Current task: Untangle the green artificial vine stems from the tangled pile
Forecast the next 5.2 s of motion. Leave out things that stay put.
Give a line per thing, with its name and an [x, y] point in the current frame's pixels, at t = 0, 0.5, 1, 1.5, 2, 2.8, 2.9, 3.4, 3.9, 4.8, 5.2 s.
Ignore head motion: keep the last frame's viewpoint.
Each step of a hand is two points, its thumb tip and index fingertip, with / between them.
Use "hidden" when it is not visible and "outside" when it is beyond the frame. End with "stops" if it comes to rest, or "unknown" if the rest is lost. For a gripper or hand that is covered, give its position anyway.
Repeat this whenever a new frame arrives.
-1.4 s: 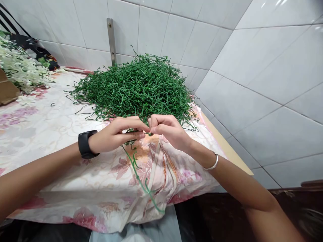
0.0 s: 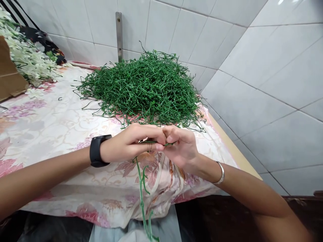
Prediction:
green branched artificial vine stem: [142, 176] [132, 155] [144, 133] [144, 138] [162, 124] [141, 116] [140, 116] [142, 125] [142, 130] [140, 135] [140, 142]
left hand: [162, 147]/[160, 152] [149, 117]/[154, 117] [148, 117]/[155, 100] [149, 123]/[156, 94] [148, 120]/[156, 101] [140, 102]/[143, 107] [141, 104]/[142, 106] [144, 112]/[143, 114] [153, 124]/[153, 113] [151, 124]/[152, 102] [153, 129]/[152, 128]
right hand: [169, 140]/[178, 140] [205, 77]/[201, 96] [170, 101]/[165, 95] [150, 134]/[150, 126] [164, 112]/[159, 114] [165, 111]/[159, 112] [164, 111]/[158, 114] [159, 124]/[158, 122] [158, 124]/[154, 125] [157, 124]/[150, 125] [160, 124]/[154, 128]

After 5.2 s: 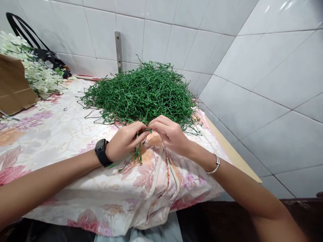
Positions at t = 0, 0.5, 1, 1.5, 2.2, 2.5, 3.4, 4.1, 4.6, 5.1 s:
green branched artificial vine stem: [136, 147] [134, 145] [126, 148] [124, 143] [124, 151] [128, 162] [143, 150] [141, 141] [137, 135] [148, 141]
left hand: [148, 133]/[148, 133] [147, 133]/[148, 131] [150, 133]/[149, 135] [148, 134]/[144, 139] [150, 136]/[146, 138] [151, 139]/[149, 142] [150, 137]/[150, 134] [149, 132]/[148, 121] [141, 122]/[138, 100] [149, 140]/[152, 106]
right hand: [155, 129]/[150, 133] [155, 135]/[151, 136] [153, 134]/[151, 138] [152, 137]/[150, 139] [153, 134]/[155, 140] [154, 133]/[163, 142] [176, 99]/[173, 99] [151, 132]/[149, 132] [182, 98]/[176, 102] [151, 127]/[152, 127]

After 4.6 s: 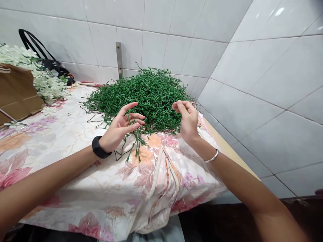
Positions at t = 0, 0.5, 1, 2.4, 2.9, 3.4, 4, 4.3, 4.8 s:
green branched artificial vine stem: [137, 136] [147, 142] [147, 140] [148, 140] [144, 141] stops
left hand: [141, 124]/[138, 104] [148, 141]/[150, 109] [146, 133]/[146, 116] [147, 133]/[148, 124] [146, 133]/[147, 125] [147, 133]/[147, 124] [145, 131]/[148, 124] [143, 131]/[148, 124] [143, 133]/[148, 124]
right hand: [178, 101]/[173, 105] [150, 128]/[150, 129] [149, 129]/[149, 127] [150, 134]/[149, 133] [148, 136]/[147, 126] [150, 133]/[148, 128] [151, 131]/[147, 125] [152, 129]/[149, 126] [152, 131]/[147, 132]

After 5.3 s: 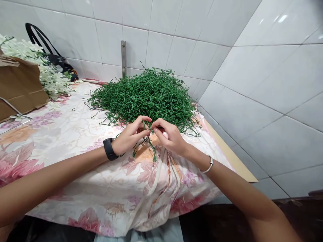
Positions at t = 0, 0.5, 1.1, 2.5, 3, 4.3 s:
green branched artificial vine stem: [147, 140] [148, 140] [148, 147] [146, 135] [150, 133] [150, 139]
left hand: [150, 131]/[153, 119] [150, 130]/[155, 126] [156, 139]/[158, 139] [149, 127]/[154, 121] [149, 128]/[155, 114] [145, 130]/[149, 128]
right hand: [155, 129]/[152, 129] [156, 129]/[154, 128] [158, 134]/[159, 134] [169, 114]/[168, 118] [158, 126]/[157, 124] [151, 131]/[150, 133]

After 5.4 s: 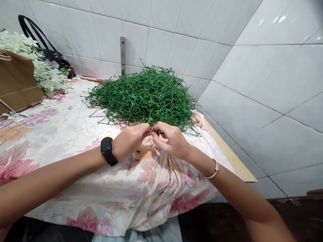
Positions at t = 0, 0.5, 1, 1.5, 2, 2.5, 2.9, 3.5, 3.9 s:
green branched artificial vine stem: [144, 140] [142, 141] [141, 146] [135, 149] [134, 149] [142, 143] [138, 126] [138, 129] [105, 156]
left hand: [149, 133]/[148, 136] [150, 134]/[152, 138] [154, 137]/[157, 140] [154, 140]/[154, 144] [155, 142]/[153, 146] [157, 145]/[154, 150] [151, 140]/[152, 142] [151, 172]/[164, 168] [128, 209]/[149, 204]
right hand: [154, 134]/[154, 135] [154, 137]/[156, 139] [159, 136]/[158, 140] [158, 141]/[158, 144] [157, 143]/[159, 146] [159, 146]/[162, 148] [158, 139]/[157, 141] [165, 162]/[180, 175] [237, 240]/outside

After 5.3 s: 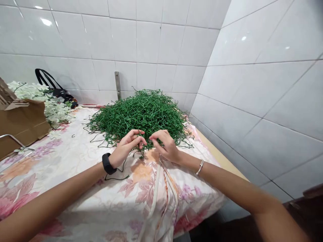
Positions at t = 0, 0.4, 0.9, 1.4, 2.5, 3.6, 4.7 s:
left hand: [142, 138]/[144, 133] [144, 143]/[147, 131] [143, 144]/[140, 127] [146, 152]/[144, 133] [142, 155]/[147, 138] [143, 152]/[149, 140] [143, 148]/[140, 130]
right hand: [154, 140]/[151, 139] [155, 145]/[153, 142] [149, 151]/[151, 148] [150, 150]/[146, 147] [149, 152]/[146, 155] [148, 154]/[147, 153] [159, 132]/[156, 130]

